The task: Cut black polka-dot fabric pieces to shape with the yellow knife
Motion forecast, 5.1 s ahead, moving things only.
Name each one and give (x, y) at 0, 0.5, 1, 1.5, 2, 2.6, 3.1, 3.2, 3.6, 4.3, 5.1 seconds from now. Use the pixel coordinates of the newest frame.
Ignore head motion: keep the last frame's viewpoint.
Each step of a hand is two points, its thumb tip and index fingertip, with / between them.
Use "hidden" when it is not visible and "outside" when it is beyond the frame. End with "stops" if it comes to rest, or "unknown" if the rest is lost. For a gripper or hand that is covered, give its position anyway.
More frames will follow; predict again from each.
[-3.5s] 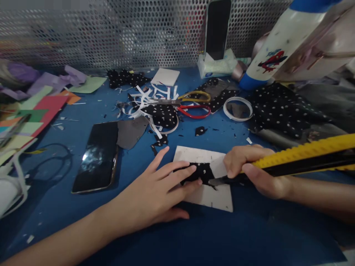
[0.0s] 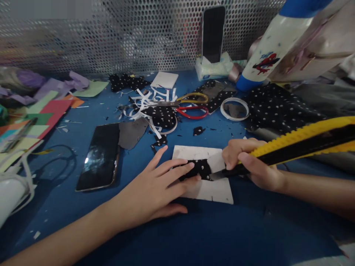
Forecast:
yellow and black utility knife: (286, 148) (290, 142) (286, 141) (278, 137) (278, 139) (291, 146) (285, 146) (285, 146) (290, 153) (300, 164) (281, 179)
left hand: (187, 208)/(198, 180) (187, 209)/(199, 180) (185, 208)/(198, 180) (187, 209)/(198, 180) (187, 211)/(198, 181) (193, 216)/(199, 182) (195, 213)/(199, 184) (194, 213)/(199, 184) (192, 210)/(199, 182) (188, 200)/(199, 182) (186, 200)/(198, 182)
right hand: (233, 156)/(230, 172) (239, 143)/(232, 162) (232, 144)/(227, 161) (228, 143)/(225, 161) (227, 147)/(223, 163) (236, 148)/(230, 163) (230, 149)/(229, 164) (230, 149)/(230, 165) unknown

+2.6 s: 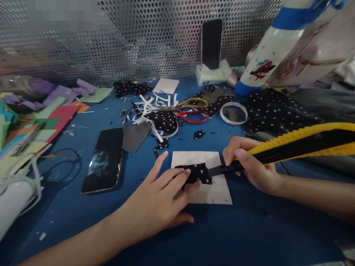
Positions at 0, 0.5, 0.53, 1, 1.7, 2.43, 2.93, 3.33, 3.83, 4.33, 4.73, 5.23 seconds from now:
yellow and black utility knife: (286, 149) (281, 149) (280, 149) (286, 155) (295, 166) (277, 180) (278, 183) (283, 154) (279, 151) (275, 187) (282, 153) (280, 165)
left hand: (195, 218)/(200, 184) (196, 215)/(200, 186) (196, 215)/(200, 186) (194, 212)/(200, 185) (189, 203)/(200, 185) (187, 203)/(200, 184) (187, 202)/(199, 184) (187, 202)/(200, 185) (186, 201)/(200, 185) (187, 201)/(199, 185) (185, 196)/(200, 185) (186, 198)/(200, 184)

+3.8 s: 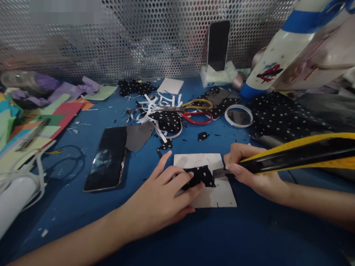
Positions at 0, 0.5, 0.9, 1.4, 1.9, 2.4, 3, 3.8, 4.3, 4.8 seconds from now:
yellow and black utility knife: (288, 157) (283, 193) (292, 159) (289, 171) (274, 175) (258, 172) (267, 167) (277, 167) (267, 170) (271, 168)
right hand: (224, 165)/(240, 173) (221, 185)/(238, 187) (224, 165)/(241, 173) (224, 166)/(242, 174) (221, 168)/(225, 186) (220, 165)/(228, 185) (220, 168)/(230, 183) (217, 165)/(233, 180) (216, 166)/(227, 181) (215, 164)/(216, 169)

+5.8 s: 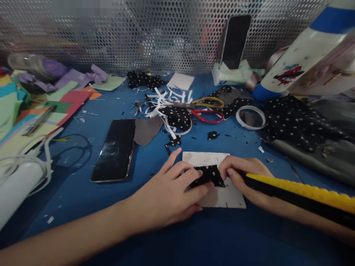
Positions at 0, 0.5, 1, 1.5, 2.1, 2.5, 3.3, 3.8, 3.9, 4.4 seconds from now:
yellow and black utility knife: (291, 193) (297, 170) (290, 177) (296, 162) (294, 161) (296, 170) (295, 154) (293, 156) (293, 157) (292, 159)
right hand: (226, 169)/(226, 180) (231, 162)/(231, 174) (227, 164)/(228, 175) (229, 166)/(234, 178) (228, 166)/(234, 180) (228, 172)/(234, 184) (229, 164)/(235, 179) (228, 167)/(236, 182) stops

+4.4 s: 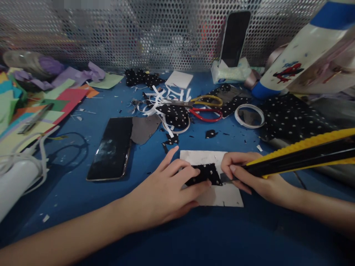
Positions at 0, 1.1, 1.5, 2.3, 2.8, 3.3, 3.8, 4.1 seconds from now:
yellow and black utility knife: (290, 157) (296, 156) (294, 197) (298, 154) (294, 155) (294, 163) (291, 155) (288, 167)
right hand: (226, 167)/(234, 181) (225, 168)/(233, 182) (227, 178)/(231, 188) (226, 161)/(230, 174) (226, 161)/(230, 172) (226, 161)/(230, 172) (227, 155)/(230, 167) (226, 163)/(229, 174)

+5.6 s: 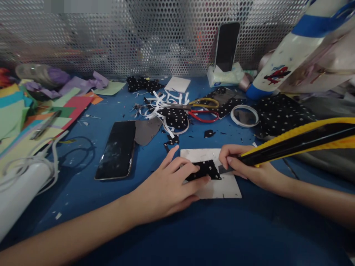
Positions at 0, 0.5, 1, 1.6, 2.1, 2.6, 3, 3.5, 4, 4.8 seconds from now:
yellow and black utility knife: (287, 146) (285, 157) (279, 145) (278, 151) (279, 161) (279, 155) (280, 167) (279, 160) (283, 165) (286, 181)
right hand: (223, 159)/(228, 171) (222, 165)/(225, 173) (224, 155)/(228, 167) (224, 161)/(227, 172) (223, 161)/(224, 170) (223, 159)/(224, 168) (222, 162)/(223, 171) (222, 157)/(221, 165) (221, 160)/(221, 168) (220, 163)/(220, 171)

